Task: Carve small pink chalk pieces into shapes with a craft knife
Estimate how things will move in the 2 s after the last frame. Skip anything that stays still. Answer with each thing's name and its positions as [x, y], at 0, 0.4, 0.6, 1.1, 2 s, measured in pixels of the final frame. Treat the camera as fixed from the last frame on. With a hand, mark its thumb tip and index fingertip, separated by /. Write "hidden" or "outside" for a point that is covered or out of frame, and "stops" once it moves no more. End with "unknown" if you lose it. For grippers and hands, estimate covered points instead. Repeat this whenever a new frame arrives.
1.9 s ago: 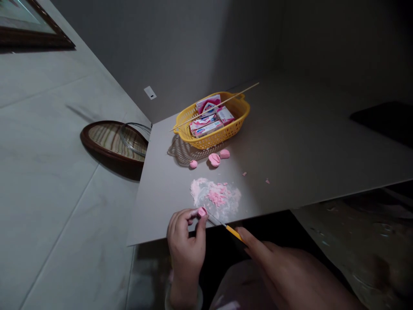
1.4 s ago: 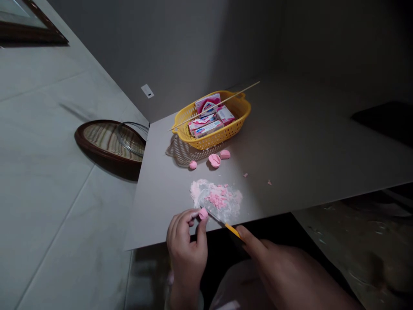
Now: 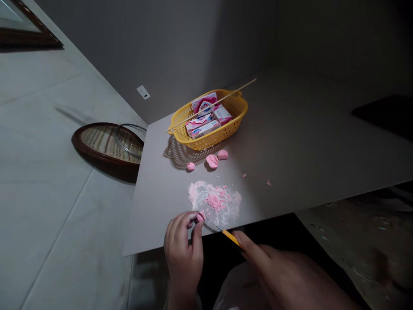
craft knife with orange handle: hidden hidden [230, 235] [237, 231] [230, 242]
small rounded pink chalk piece: [201, 217] [200, 217] [201, 217] [200, 217] [184, 219]
left hand: [197, 222]/[199, 217] [197, 223]/[198, 217] [198, 222]/[198, 216] [197, 224]/[195, 218] [180, 219]/[185, 215]

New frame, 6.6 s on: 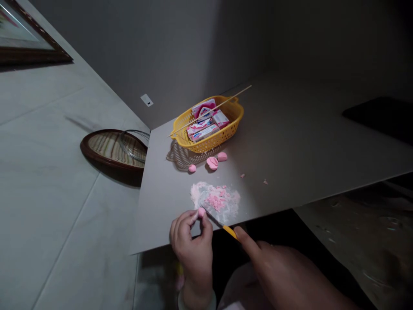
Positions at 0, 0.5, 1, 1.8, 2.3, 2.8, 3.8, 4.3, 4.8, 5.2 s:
craft knife with orange handle: [231, 232] hidden hidden [232, 233] [231, 232] [233, 230] [238, 231] [238, 229] stops
small rounded pink chalk piece: [202, 212] [202, 213] [203, 215] [203, 214] [203, 213] [201, 215] [204, 218] [198, 213] [192, 217] [186, 221]
left hand: [201, 214]/[199, 217] [202, 219]/[200, 213] [201, 220]/[198, 218] [203, 217]/[200, 217] [203, 217]/[200, 217] [202, 217]/[195, 216] [203, 215]/[202, 223] [201, 217]/[196, 212] [194, 215]/[189, 208] [189, 219]/[186, 212]

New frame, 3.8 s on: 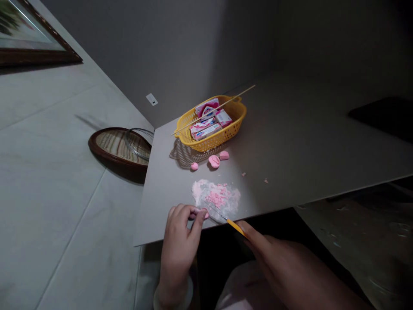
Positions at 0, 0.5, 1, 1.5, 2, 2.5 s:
small rounded pink chalk piece: [205, 214] [199, 209] [192, 212] [187, 215] [200, 212] [196, 211]
left hand: [204, 210]/[202, 218] [202, 213]/[197, 208] [194, 210]/[190, 203] [190, 213]/[187, 207] [199, 215]/[196, 208] [196, 212]/[194, 209]

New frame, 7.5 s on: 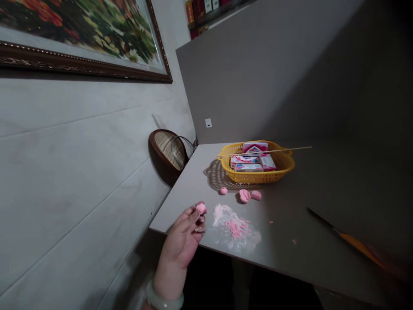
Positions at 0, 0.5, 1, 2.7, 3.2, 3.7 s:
small rounded pink chalk piece: [201, 208] [219, 185] [214, 176] [197, 199] [214, 225] [212, 223]
pink chalk bead on a string: [223, 191] [223, 191] [223, 191] [225, 218] hidden hidden
left hand: [202, 211]/[202, 205] [223, 186]/[221, 185] [219, 175]/[216, 177] [197, 200]/[196, 193] [212, 230]/[207, 215] [209, 225]/[209, 213]

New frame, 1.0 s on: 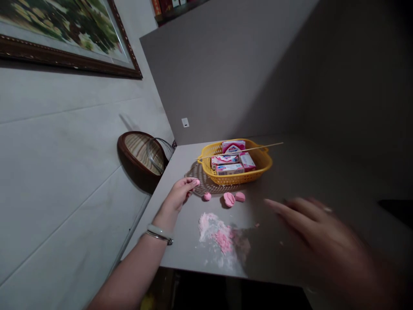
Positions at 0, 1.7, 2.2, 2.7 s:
small rounded pink chalk piece: [196, 183] [176, 228] [201, 262] [197, 259]
pink chalk bead on a string: [207, 196] [214, 251] hidden hidden
left hand: [202, 181]/[198, 183] [175, 232]/[174, 216] [198, 274]/[190, 246] [193, 268]/[192, 241]
right hand: [288, 220]/[265, 207] [216, 255]/[214, 260] unknown

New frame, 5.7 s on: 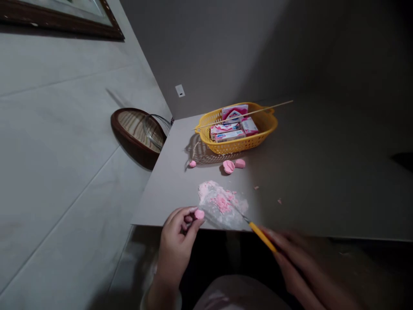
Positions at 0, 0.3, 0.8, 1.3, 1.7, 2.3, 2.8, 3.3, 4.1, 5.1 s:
craft knife with orange handle: [262, 236] [247, 239] [239, 237] [246, 241] [240, 243] [239, 242] [230, 246] [231, 242] [230, 244] [228, 235]
small rounded pink chalk piece: [199, 214] [205, 215] [204, 215] [207, 213] [208, 210] [209, 215] [207, 215] stops
left hand: [201, 216]/[199, 212] [207, 220]/[206, 213] [208, 222]/[204, 215] [209, 221]/[207, 213] [209, 217]/[206, 209] [208, 219]/[208, 214] [205, 218]/[205, 217] [205, 218]/[206, 216] stops
right hand: [279, 264]/[253, 232] [267, 260]/[242, 236] [251, 253]/[233, 234] [259, 260]/[239, 236] [259, 270]/[236, 240] [261, 270]/[237, 239] [262, 299]/[229, 240] [261, 289]/[233, 243] [262, 294]/[232, 243] [259, 270]/[231, 238]

